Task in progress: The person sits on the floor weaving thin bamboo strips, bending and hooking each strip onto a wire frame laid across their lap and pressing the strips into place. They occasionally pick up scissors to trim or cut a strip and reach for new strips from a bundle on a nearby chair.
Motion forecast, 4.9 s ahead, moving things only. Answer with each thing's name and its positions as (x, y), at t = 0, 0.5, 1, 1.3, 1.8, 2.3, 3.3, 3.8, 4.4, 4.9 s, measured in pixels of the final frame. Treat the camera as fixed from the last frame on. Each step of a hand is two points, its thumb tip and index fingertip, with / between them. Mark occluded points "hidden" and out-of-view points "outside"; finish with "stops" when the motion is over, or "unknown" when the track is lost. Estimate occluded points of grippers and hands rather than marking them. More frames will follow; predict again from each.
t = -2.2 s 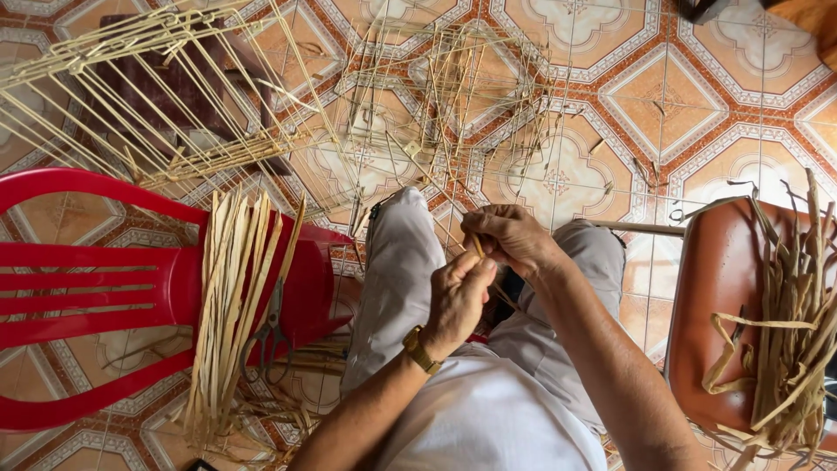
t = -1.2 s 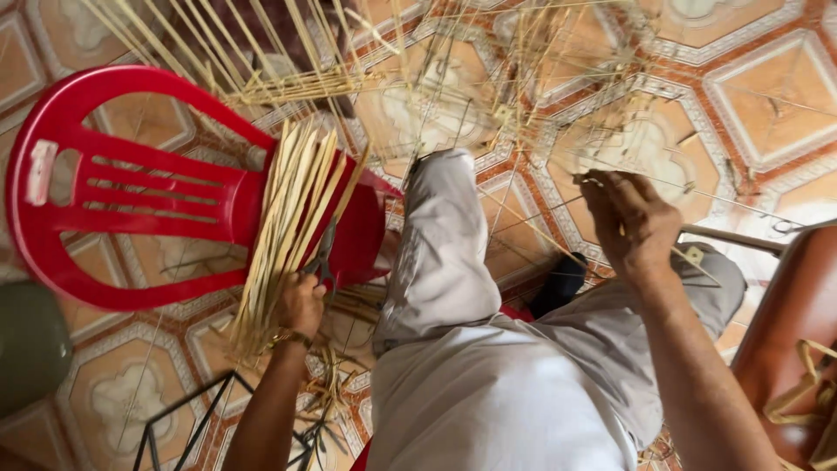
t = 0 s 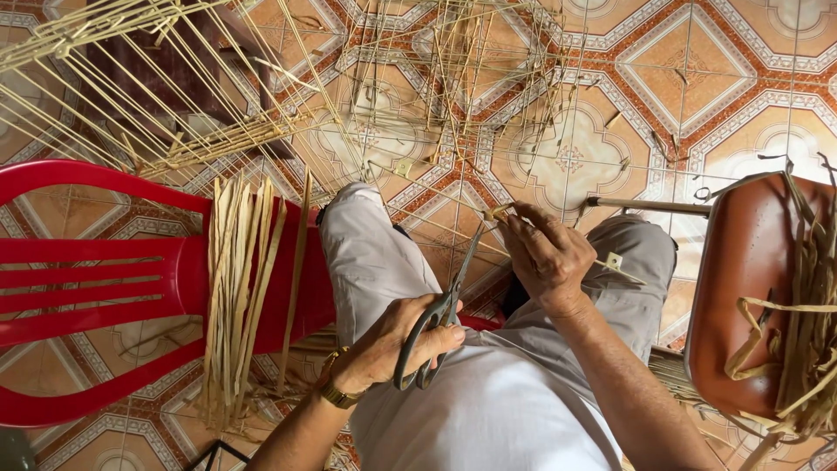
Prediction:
grey-handled scissors: (445, 309) (454, 306) (284, 315) (276, 292) stops
cream wire frame: (479, 225) (484, 225) (477, 227) (473, 230) (482, 233) (488, 237) (463, 233) (468, 234) stops
left hand: (459, 334)/(461, 314) (462, 331)/(459, 318) (298, 334)/(270, 315) (313, 295)/(297, 283) (465, 206)/(467, 213) (459, 220)/(468, 194) (461, 216)/(458, 211) (446, 212)/(443, 219) (457, 209)/(457, 214) (460, 204)/(456, 213)
right hand: (505, 224)/(514, 215) (506, 222)/(512, 214) (499, 227)/(505, 222) (495, 233)/(500, 228) (512, 234)/(514, 233) (528, 217)/(528, 214) (469, 221)/(471, 211) (480, 217)/(482, 207) stops

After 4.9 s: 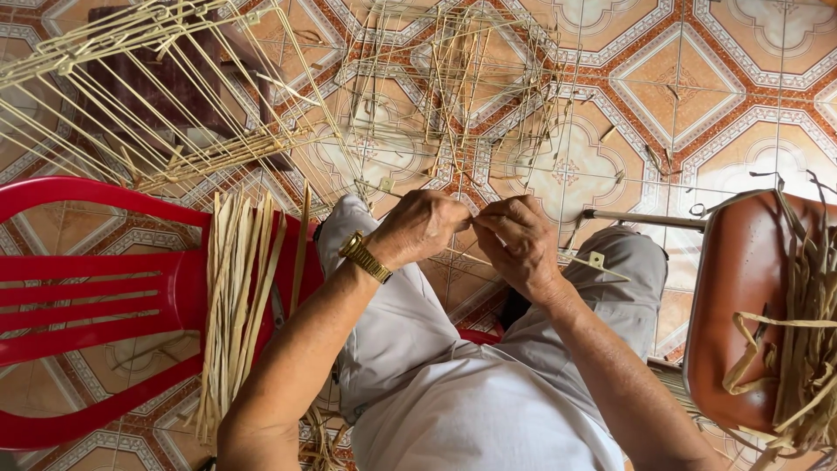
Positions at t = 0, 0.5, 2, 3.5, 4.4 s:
cream wire frame: (468, 243) (470, 244) (492, 247) (471, 44) hidden
left hand: (455, 215)/(451, 225) (461, 229)/(466, 215) (469, 212)/(463, 214) (354, 236)/(353, 232) (357, 226)/(356, 232)
right hand: (477, 223)/(477, 218) (485, 223)/(484, 218) (568, 276)/(569, 243) (528, 70)/(541, 58) (215, 60)/(160, 9)

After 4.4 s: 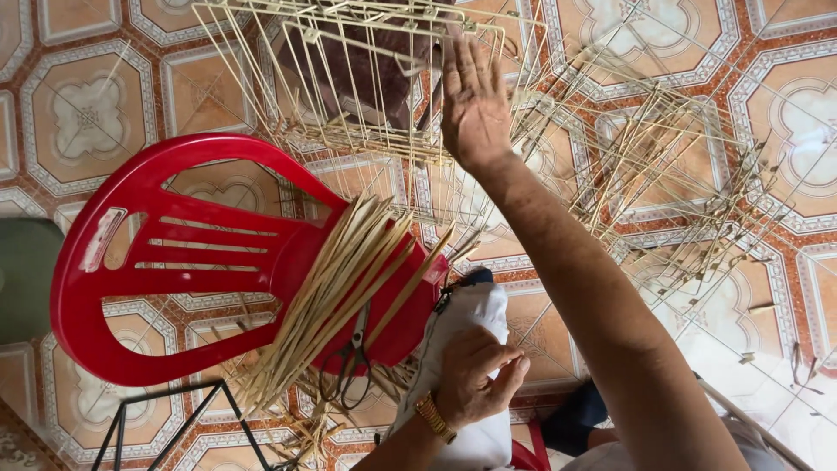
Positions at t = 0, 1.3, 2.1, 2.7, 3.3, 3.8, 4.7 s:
grey-handled scissors: (354, 351) (354, 351) (354, 351) (354, 351) (354, 351) (377, 356) outside
cream wire frame: (418, 65) outside outside outside (700, 448) (698, 451) outside
left hand: (526, 360)/(519, 359) outside/(770, 460) outside outside (340, 378)/(337, 360) (363, 384)/(358, 358) outside
right hand: (460, 93)/(452, 35) outside outside outside (733, 470)/(719, 452) (732, 452)/(718, 431) outside

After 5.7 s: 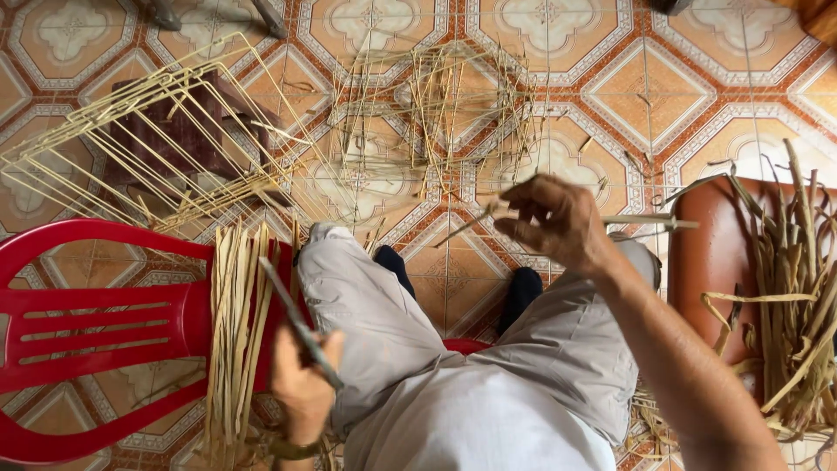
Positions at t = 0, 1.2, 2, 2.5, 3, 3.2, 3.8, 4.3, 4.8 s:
grey-handled scissors: (301, 330) hidden (268, 350) stops
cream wire frame: (487, 212) (485, 168) (491, 238) (474, 233) (471, 207) (479, 211) (458, 245) stops
flat dried fibre strip: hidden hidden hidden hidden (793, 336) (824, 340) (578, 247) (486, 251) (404, 266)
left hand: (341, 337)/(308, 324) (435, 159)/(435, 174) (452, 259)/(454, 246) (469, 228)/(476, 234) (472, 217)/(475, 222) (477, 232)/(479, 235) (582, 265)/(574, 243) (475, 228)/(478, 243) (324, 164)/(336, 167)
right hand: (500, 220)/(509, 200) (519, 204)/(524, 191) (475, 281)/(476, 301) (620, 286)/(615, 271) (811, 324)/(817, 334) outside (602, 285)/(594, 277) (498, 272)/(492, 285) (478, 354)/(467, 361)

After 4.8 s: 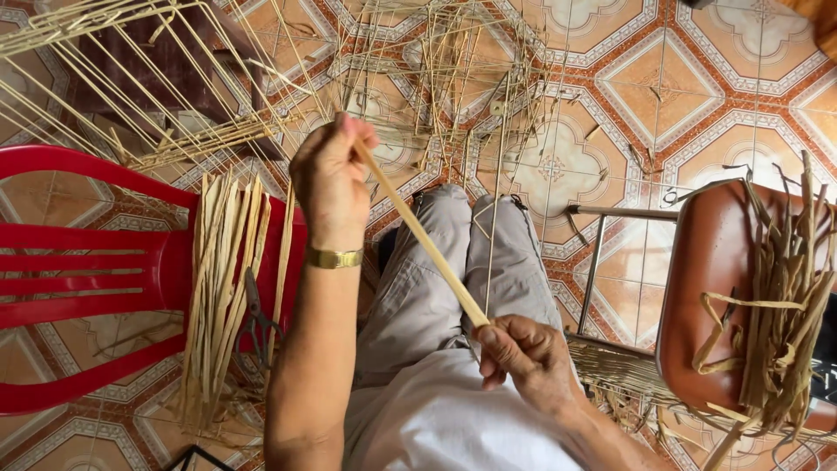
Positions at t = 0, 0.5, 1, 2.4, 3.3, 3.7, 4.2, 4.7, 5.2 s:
grey-handled scissors: (256, 321) (256, 321) (256, 321) (253, 309) (419, 292) (433, 289) (264, 284) (258, 308) (258, 308)
flat dried fibre strip: (421, 235) (453, 300) (462, 250) (476, 262) (476, 265) (475, 265) (418, 392) (395, 311) (170, 276)
left hand: (346, 116)/(358, 121) (419, 284)/(415, 241) (443, 278)/(443, 286) (274, 333)/(259, 335) (442, 306)/(436, 277) (450, 303)/(448, 276) (280, 292)/(258, 291) (341, 290)/(351, 271) (119, 249)/(132, 275)
right hand: (489, 331)/(475, 338) (486, 334)/(483, 328) (451, 269)/(437, 263) (472, 249)/(465, 257) (473, 252)/(465, 258) (470, 252)/(462, 258) (436, 396)/(429, 394) (403, 308)/(399, 308) (476, 232)/(493, 198)

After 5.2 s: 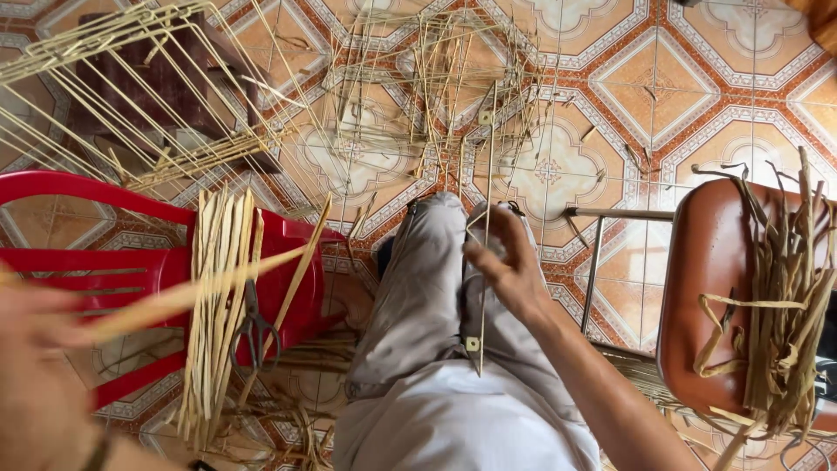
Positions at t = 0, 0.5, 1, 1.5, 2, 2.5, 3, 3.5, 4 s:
cream wire frame: (484, 229) (499, 240) (505, 240) (506, 242) (504, 235) (513, 236) (518, 237) (514, 237) (510, 241)
flat dried fibre strip: (170, 301) (479, 221) (492, 230) (485, 232) (431, 268) (493, 285) (497, 276) (488, 276) (507, 295)
left hand: (121, 277)/(133, 301) (467, 222)/(469, 225) (489, 223)/(493, 229) (473, 229)/(470, 226) (508, 280)/(498, 285) (474, 242)/(475, 242) (493, 249)/(498, 251) (495, 239)/(492, 235) (488, 231)/(487, 227)
right hand: (473, 245)/(489, 210) (497, 239)/(501, 221) (499, 244)/(496, 230) (516, 224)/(510, 234) (507, 231)/(505, 235) (502, 248)/(512, 241) (509, 249)/(514, 243) (513, 247)/(513, 245) (512, 229)/(508, 246)

